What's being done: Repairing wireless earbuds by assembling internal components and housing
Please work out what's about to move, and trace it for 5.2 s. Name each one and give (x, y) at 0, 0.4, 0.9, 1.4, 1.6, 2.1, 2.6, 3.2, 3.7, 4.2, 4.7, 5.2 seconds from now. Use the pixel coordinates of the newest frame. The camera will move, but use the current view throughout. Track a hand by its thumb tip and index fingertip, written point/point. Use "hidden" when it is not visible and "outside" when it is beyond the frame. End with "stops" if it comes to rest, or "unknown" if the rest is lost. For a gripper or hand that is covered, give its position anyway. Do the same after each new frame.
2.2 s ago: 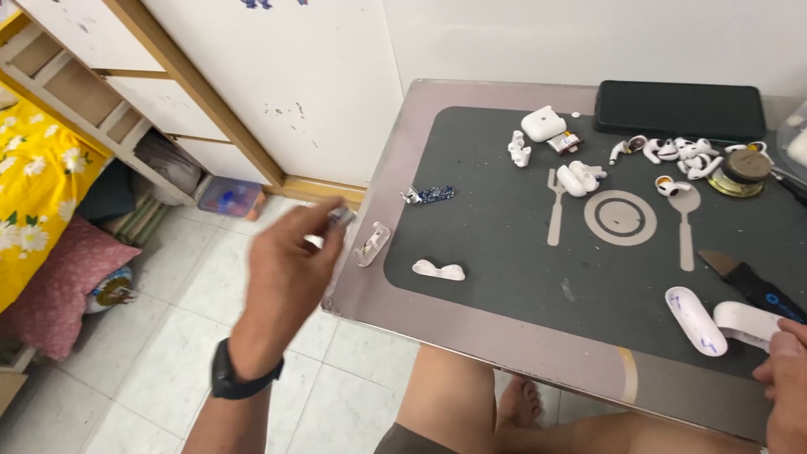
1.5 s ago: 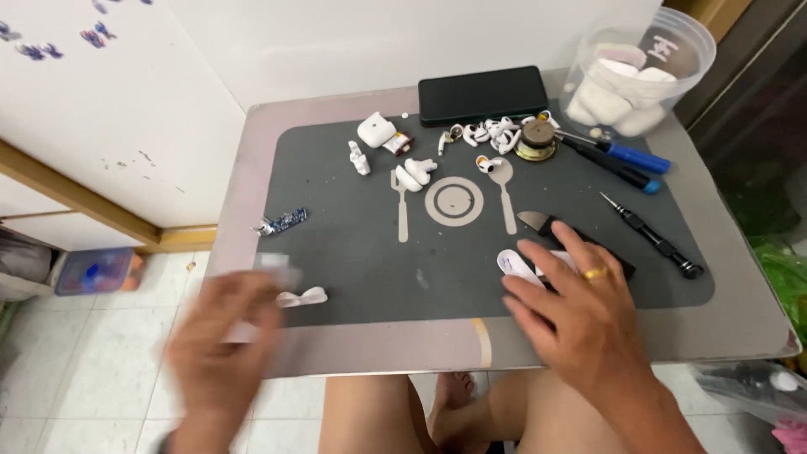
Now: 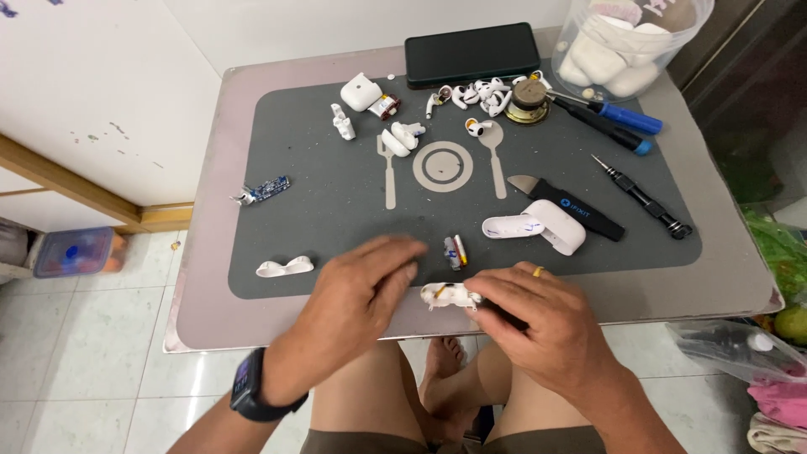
small silver battery with yellow tape: (455, 252) (443, 256) (409, 262) (385, 265) (377, 260) (379, 256) (395, 260) (431, 272) (423, 277) (425, 267) (435, 274) (422, 266)
white inner housing tray: (450, 296) (484, 283) (467, 264) (438, 273) (438, 273) (436, 267) (424, 271) (433, 283) (426, 283) (424, 273) (429, 281) (425, 268)
left hand: (411, 266)/(426, 247) (440, 266)/(432, 265) (414, 275)/(401, 246) (390, 273)/(391, 257) (383, 270)/(383, 247) (379, 273)/(378, 246) (387, 267)/(387, 253) (426, 282)/(430, 269) (422, 295)/(424, 258) (408, 278)/(414, 248) (399, 285)/(405, 254) (248, 216)/(267, 178)
right hand: (472, 300)/(470, 286) (485, 300)/(503, 305) (507, 285)/(474, 237) (448, 275)/(472, 266) (458, 290)/(454, 240) (416, 311)/(444, 293) (433, 281)/(440, 249) (449, 282)/(448, 268) (451, 277)/(447, 263) (451, 273)/(448, 259) (449, 281)/(436, 259) (441, 284)/(436, 244)

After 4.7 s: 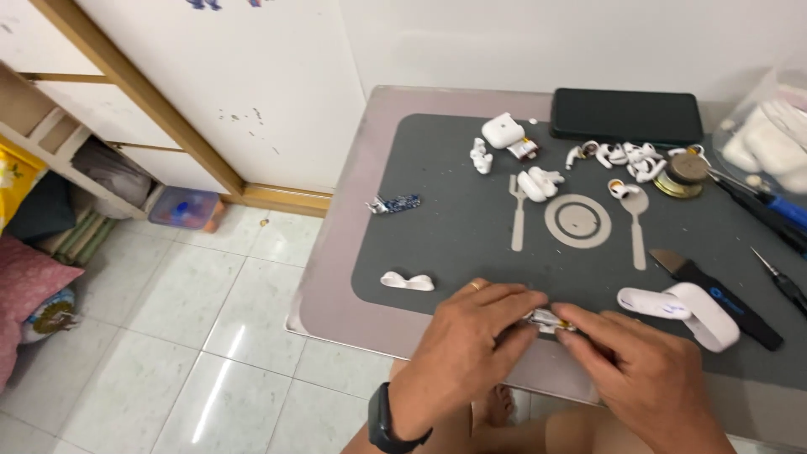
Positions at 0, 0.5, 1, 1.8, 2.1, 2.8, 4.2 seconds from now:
small silver battery with yellow tape: (547, 319) (534, 307) (534, 307) (534, 307) (534, 307) (534, 307) hidden
blue circuit board: (400, 203) (397, 201) (439, 184) (563, 325) (571, 324) (643, 345) (547, 307)
left hand: (532, 323)/(546, 295) (381, 218)/(404, 187) (418, 194)/(433, 174) (557, 311)/(568, 308) (564, 310)/(568, 327) (671, 347)/(682, 332) (535, 324)/(547, 303)
right hand: (568, 331)/(559, 306) (564, 332)/(573, 292) (573, 324)/(588, 280) (586, 341)/(590, 323) (602, 334)/(594, 321) (636, 335)/(614, 333) (580, 323)/(575, 296)

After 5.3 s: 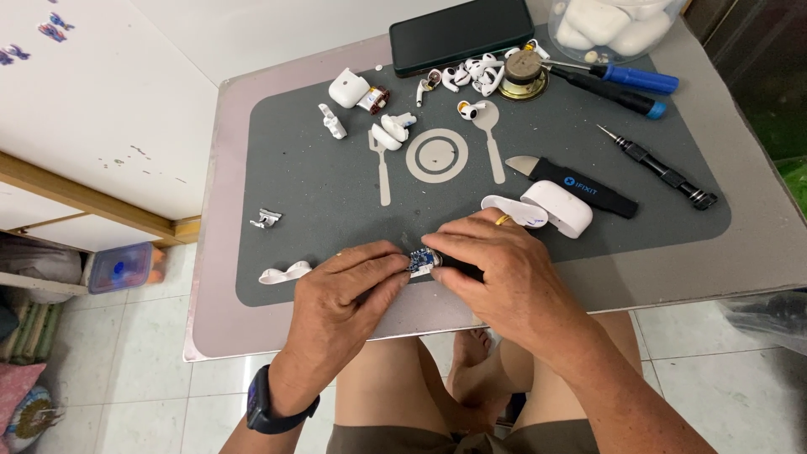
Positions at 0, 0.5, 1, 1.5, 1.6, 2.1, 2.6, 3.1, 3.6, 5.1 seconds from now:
white inner housing tray: (421, 270) (421, 269) (422, 269) (417, 274) (410, 277) (392, 280) (405, 284) (405, 280) (378, 287) (411, 279)
blue circuit board: (420, 260) (421, 259) (421, 260) (418, 264) (408, 268) (399, 272) (403, 282) (409, 275) (398, 278) (419, 275)
black precision screwdriver: (658, 169) (658, 169) (658, 169) (658, 169) (658, 169) (658, 169) (658, 169) (658, 169) (667, 171) (793, 172)
left hand: (402, 278)/(407, 262) (402, 277)/(407, 261) (402, 277)/(408, 263) (398, 288)/(406, 264) (400, 293)/(392, 244) (404, 294)/(391, 247) (402, 293)/(395, 258) (393, 289)/(401, 266) (397, 297)/(389, 246) (409, 291)/(415, 279)
right hand: (439, 264)/(426, 237) (438, 262)/(435, 253) (433, 263)/(433, 257) (438, 265)/(416, 233) (439, 260)/(417, 246) (427, 261)/(414, 248) (419, 267)/(414, 258) (618, 225)/(620, 210) (675, 184)/(686, 179) (775, 164)/outside

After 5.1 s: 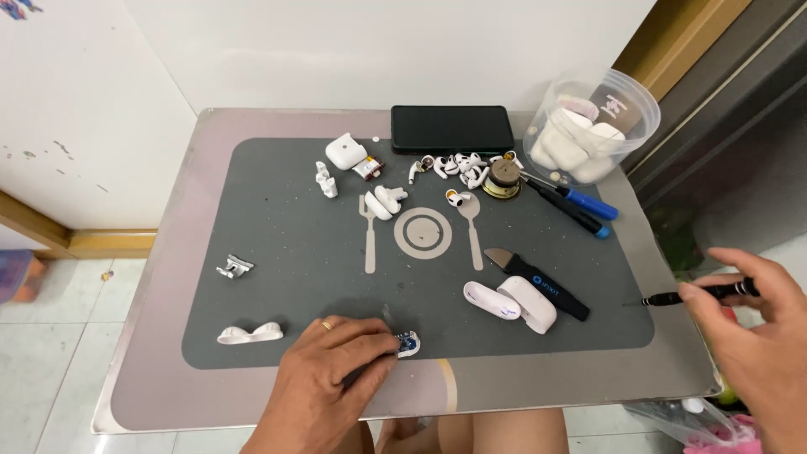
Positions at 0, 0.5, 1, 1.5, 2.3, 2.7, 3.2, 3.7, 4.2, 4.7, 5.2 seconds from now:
white inner housing tray: (407, 348) (395, 345) (394, 342) (393, 335) (402, 337) (402, 336) (403, 337) (408, 334) (402, 336) stops
blue circuit board: (405, 342) (392, 340) (392, 338) (391, 332) (399, 334) stops
black precision screwdriver: (700, 294) (497, 184) (485, 196) (532, 232) (492, 326) (490, 325) (490, 328) (492, 334) (479, 331) (479, 321) (472, 334)
left hand: (393, 358)/(400, 345) (391, 355)/(392, 311) (400, 351)/(396, 309) (400, 344)/(396, 305) (395, 344)/(399, 323) (397, 345)/(399, 321) (397, 348)/(401, 324) (395, 346)/(408, 331) (394, 347)/(398, 321) (386, 349)/(402, 330) (391, 348)/(402, 329)
right hand: (687, 285)/(712, 249) (487, 170)/(500, 158) (474, 185)/(485, 169) (530, 205)/(560, 188) (503, 290)/(515, 298) (502, 291)/(512, 299) (499, 295)/(512, 303) (506, 302)/(515, 308) (480, 291)/(494, 297) (489, 278)/(497, 288) (473, 296)/(491, 301)

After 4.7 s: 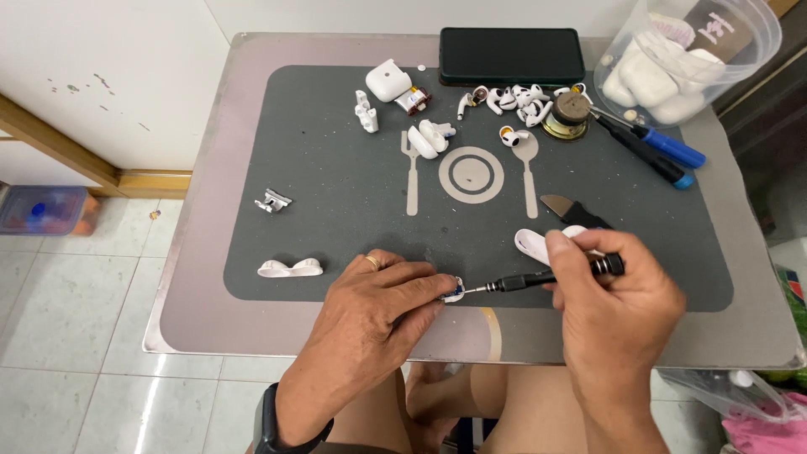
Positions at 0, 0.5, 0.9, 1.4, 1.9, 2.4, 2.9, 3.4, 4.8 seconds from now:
black precision screwdriver: (542, 277) (538, 291) (537, 282) (537, 272) (527, 287) (521, 287) (522, 286) (523, 289) hidden
left hand: (438, 301)/(457, 281) (443, 300)/(457, 281) (444, 302)/(449, 263) (439, 306)/(439, 272) stops
right hand: (557, 232)/(565, 243) (542, 249)/(563, 256) (479, 285)/(456, 246) (525, 276)/(521, 221) (531, 276)/(535, 242) (519, 277)/(523, 240) (521, 274)/(526, 241) (527, 277)/(525, 241) (447, 268)/(439, 259)

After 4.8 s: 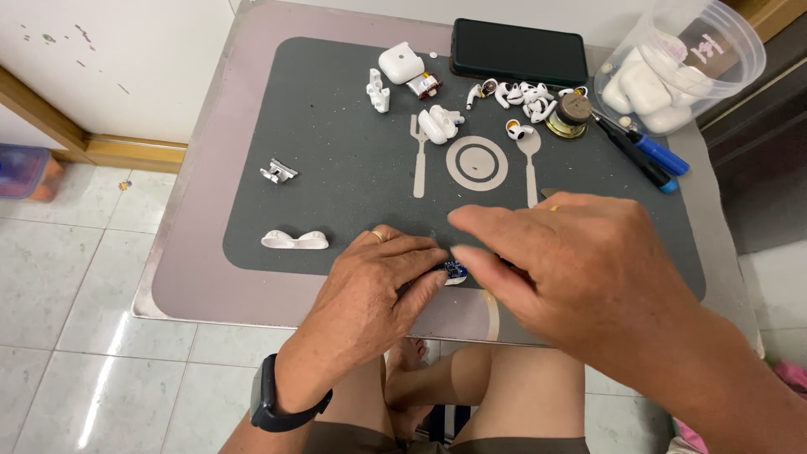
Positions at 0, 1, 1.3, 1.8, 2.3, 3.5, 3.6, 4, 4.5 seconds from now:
black precision screwdriver: hidden (499, 257) (495, 259) (627, 226) (558, 169) (529, 278) (521, 278) (511, 276) (507, 276)
left hand: (445, 275)/(450, 256) (446, 274)/(449, 255) (444, 274)/(447, 255) (448, 282)/(449, 249) (443, 290)/(451, 248) (433, 286)/(430, 255) (435, 286)/(430, 253) stops
right hand: (471, 243)/(466, 232) (486, 253)/(450, 203) (482, 258)/(445, 201) (627, 173)/(676, 129) (558, 154)/(582, 125) (548, 243)/(566, 222) (540, 243)/(554, 225) (528, 241)/(539, 229) (524, 244)/(535, 228)

